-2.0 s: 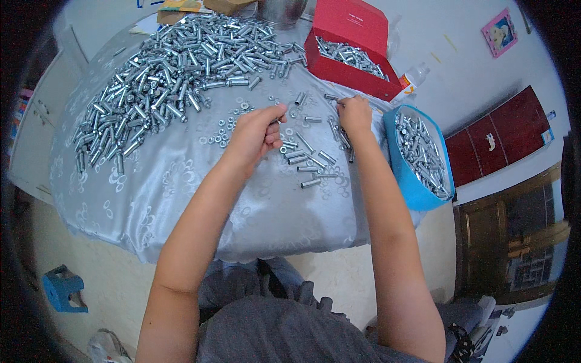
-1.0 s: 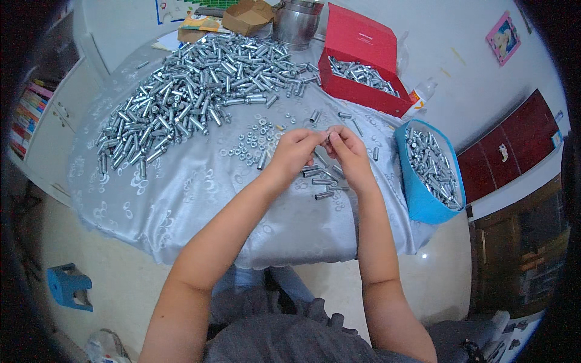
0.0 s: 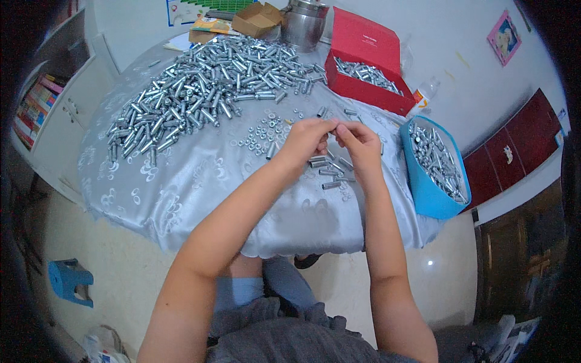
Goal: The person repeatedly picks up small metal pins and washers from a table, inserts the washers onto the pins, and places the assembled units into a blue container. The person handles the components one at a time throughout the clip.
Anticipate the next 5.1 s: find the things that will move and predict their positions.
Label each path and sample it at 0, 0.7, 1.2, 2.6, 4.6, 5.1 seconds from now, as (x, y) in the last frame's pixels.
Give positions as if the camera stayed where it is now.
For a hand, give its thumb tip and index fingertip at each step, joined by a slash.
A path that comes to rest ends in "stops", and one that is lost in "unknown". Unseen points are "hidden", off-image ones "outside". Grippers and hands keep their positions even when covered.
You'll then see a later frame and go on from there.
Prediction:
metal sleeve anchor bolt: (330, 132) hidden hidden (298, 136) (312, 140) (311, 142)
left hand: (334, 120)/(334, 134) (321, 121)/(323, 135) (327, 130)/(324, 142) (302, 126)/(306, 134) (311, 125)/(306, 142) (310, 125)/(306, 141)
right hand: (340, 128)/(336, 126) (328, 135)/(330, 127) (330, 138)/(328, 131) (320, 146)/(322, 142) (323, 147)/(320, 136) (322, 144)/(322, 149)

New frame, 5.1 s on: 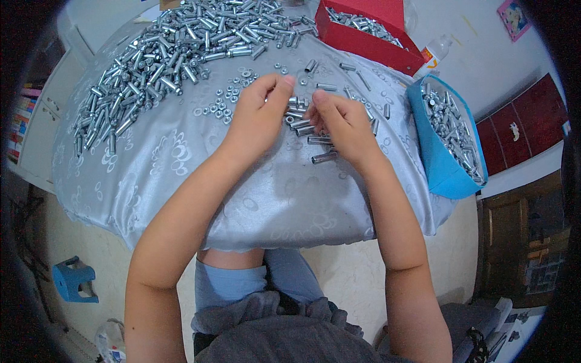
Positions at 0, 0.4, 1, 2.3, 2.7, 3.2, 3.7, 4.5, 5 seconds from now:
metal sleeve anchor bolt: (293, 102) (293, 105) (293, 107) (308, 113) hidden hidden hidden hidden hidden
small hex nut: (307, 101) (307, 105) (305, 107) (333, 113) hidden hidden hidden hidden hidden
hollow metal sleeve: hidden hidden hidden (242, 117) (242, 117) (242, 117) (252, 107) (269, 93) (280, 101)
threaded metal pin: hidden hidden hidden hidden (291, 109) (291, 109) (291, 109) (293, 97) (300, 95)
left hand: (291, 79)/(287, 101) (291, 79)/(293, 103) (292, 80)/(293, 103) (322, 123)/(326, 122) (241, 38)/(269, 52) (212, 45)/(227, 54) (252, 107)/(245, 93) (266, 92)/(265, 72) (287, 106)/(286, 82)
right hand: (309, 103)/(310, 111) (309, 121)/(313, 100) (310, 124)/(313, 100) (352, 74)/(340, 97) (362, 69)/(352, 88) (365, 69)/(355, 87) (308, 115)/(315, 111) (313, 102)/(315, 104) (320, 95)/(323, 88)

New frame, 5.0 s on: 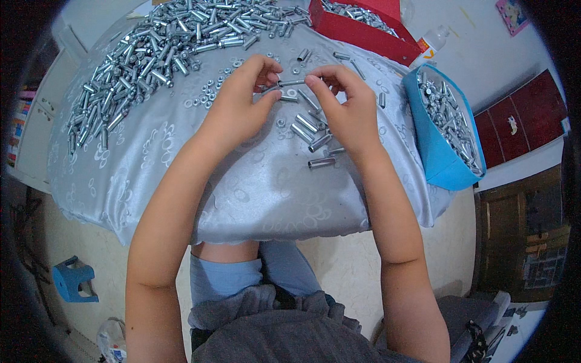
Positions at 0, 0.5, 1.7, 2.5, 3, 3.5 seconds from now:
hollow metal sleeve: (271, 89) hidden (268, 75) (267, 79) (270, 78) (295, 78)
threaded metal pin: (291, 83) (298, 88) (277, 88) (278, 89) (282, 85) (308, 73)
flat metal washer: hidden hidden hidden (290, 88) (285, 89) (313, 72)
left hand: (279, 94)/(278, 70) (297, 100)/(292, 73) (265, 60)/(266, 53) (263, 64)/(267, 62) (261, 66)/(266, 67) (281, 70)/(288, 80)
right hand: (313, 83)/(316, 76) (308, 85)/(314, 77) (301, 92)/(296, 83) (295, 95)/(300, 87) (290, 94)/(296, 83) (316, 73)/(317, 69)

